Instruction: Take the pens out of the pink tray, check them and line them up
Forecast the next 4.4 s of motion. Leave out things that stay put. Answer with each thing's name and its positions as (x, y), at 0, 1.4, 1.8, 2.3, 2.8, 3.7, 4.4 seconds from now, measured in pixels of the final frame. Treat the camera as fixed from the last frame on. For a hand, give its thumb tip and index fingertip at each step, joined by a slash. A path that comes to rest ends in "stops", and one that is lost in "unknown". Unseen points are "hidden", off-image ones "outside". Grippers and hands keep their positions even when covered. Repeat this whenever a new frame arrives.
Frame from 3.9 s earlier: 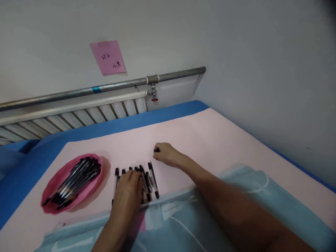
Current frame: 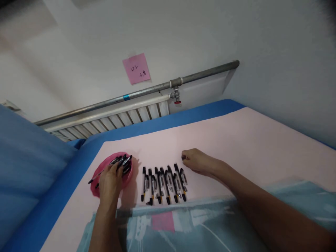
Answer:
clear pen with black ends: hidden (162, 178) (162, 179) (163, 179) (166, 179) (186, 172) (190, 179)
thin black ink refill: hidden hidden hidden hidden hidden (186, 151) (197, 147)
black pen cap: hidden (176, 154) (174, 155) (176, 154) (179, 152) (195, 139) (210, 129)
left hand: (120, 165)/(118, 162) (165, 169)/(169, 174) (165, 170)/(169, 174) (165, 170)/(171, 175) (169, 168)/(173, 172) (188, 160)/(190, 162) (191, 164)/(189, 169)
right hand: (186, 161)/(185, 164) (166, 160)/(167, 159) (165, 161)/(166, 160) (167, 162)/(167, 160) (169, 159)/(173, 159) (186, 146)/(188, 144) (203, 132)/(203, 132)

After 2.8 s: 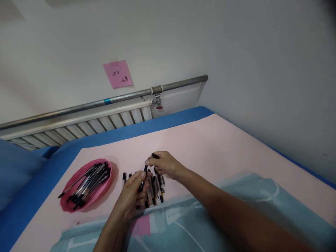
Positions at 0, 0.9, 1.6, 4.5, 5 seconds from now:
clear pen with black ends: (142, 182) (159, 174) (164, 180) (166, 184) (166, 184)
thin black ink refill: hidden (162, 153) (173, 149) hidden hidden
black pen cap: (155, 155) (169, 143) (183, 133) (170, 172) (168, 175)
left hand: (146, 171)/(150, 174) (163, 162)/(166, 164) (167, 166)/(166, 170) unknown
right hand: (145, 162)/(150, 162) (162, 149)/(164, 147) (178, 136)/(179, 136) (172, 169)/(172, 170) (172, 180)/(169, 180)

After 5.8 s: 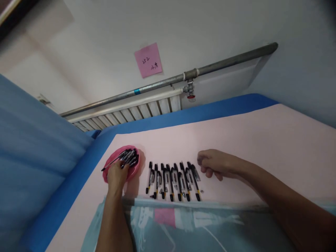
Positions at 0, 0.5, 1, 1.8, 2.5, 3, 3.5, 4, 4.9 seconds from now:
clear pen with black ends: hidden hidden (189, 163) (206, 164) (199, 165) (201, 166) (222, 178) (223, 180) (219, 185)
thin black ink refill: hidden hidden hidden hidden hidden hidden (214, 149) (208, 177) (199, 179)
black pen cap: hidden hidden (188, 151) (205, 143) (206, 141) (206, 142) (228, 129) (202, 152) (204, 162)
left hand: (126, 164)/(125, 162) (128, 161)/(126, 161) (183, 163)/(182, 159) (197, 155)/(195, 155) (192, 159)/(192, 159) (192, 161)/(194, 161) (213, 167)/(210, 168) (204, 166)/(201, 171) (195, 161)/(191, 166)
right hand: (204, 167)/(201, 166) (203, 166)/(200, 166) (186, 148)/(186, 153) (197, 145)/(196, 148) (195, 143)/(196, 144) (197, 146)/(199, 147) (220, 133)/(223, 135) (201, 155)/(201, 156) (203, 172)/(205, 173)

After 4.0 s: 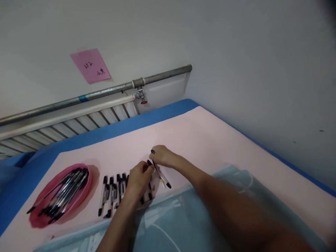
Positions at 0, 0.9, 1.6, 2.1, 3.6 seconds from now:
clear pen with black ends: (160, 174) (153, 180) stops
thin black ink refill: (159, 173) (149, 179) (150, 178) (151, 178) hidden
black pen cap: (153, 152) (152, 162) stops
left hand: (153, 165)/(151, 170) (144, 163)/(140, 169) (149, 163)/(148, 170) (150, 164)/(145, 170) (136, 168)/(137, 170)
right hand: (151, 155)/(152, 156) (152, 170)/(154, 171) (149, 168)/(154, 167) (151, 167)/(154, 167) (157, 171)/(155, 171)

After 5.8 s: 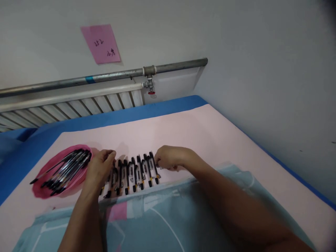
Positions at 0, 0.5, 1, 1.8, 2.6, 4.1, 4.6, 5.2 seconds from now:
clear pen with black ends: hidden hidden hidden (132, 156) (133, 166) (134, 169) (131, 172) (131, 170)
thin black ink refill: hidden hidden hidden hidden hidden (148, 144) (135, 162) (135, 160)
black pen cap: hidden hidden hidden (138, 141) (151, 144) (167, 131) (149, 144) (148, 145)
right hand: (165, 168)/(162, 172) (162, 167)/(158, 169) (161, 147)/(159, 149) (135, 142)/(133, 147) (138, 147)/(139, 149) (155, 128)/(158, 129) (139, 145)/(139, 146) (135, 152)/(137, 153)

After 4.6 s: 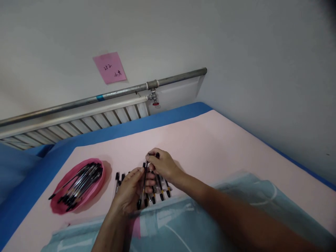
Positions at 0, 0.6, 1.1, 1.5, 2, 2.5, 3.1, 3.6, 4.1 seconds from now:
clear pen with black ends: (142, 185) (142, 183) (140, 182) (143, 181) (174, 184) (170, 181) stops
thin black ink refill: (145, 175) (145, 173) (143, 172) (146, 172) (173, 177) (171, 173) (176, 177) stops
black pen cap: (158, 155) (157, 157) (156, 157) (156, 157) (174, 156) (171, 157) (173, 163) stops
left hand: (147, 169)/(148, 170) (146, 166)/(146, 163) (143, 165)/(146, 165) (146, 169)/(144, 158) (142, 167)/(141, 160) (145, 169)/(146, 162) (147, 171)/(148, 165) (149, 174)/(149, 168) (151, 175)/(150, 168)
right hand: (148, 157)/(148, 158) (145, 164)/(147, 165) (144, 167)/(145, 166) (144, 167)/(148, 167) (167, 165)/(173, 165) (164, 164)/(170, 166) (168, 168)/(175, 172) (167, 168)/(171, 171) (169, 169)/(176, 174)

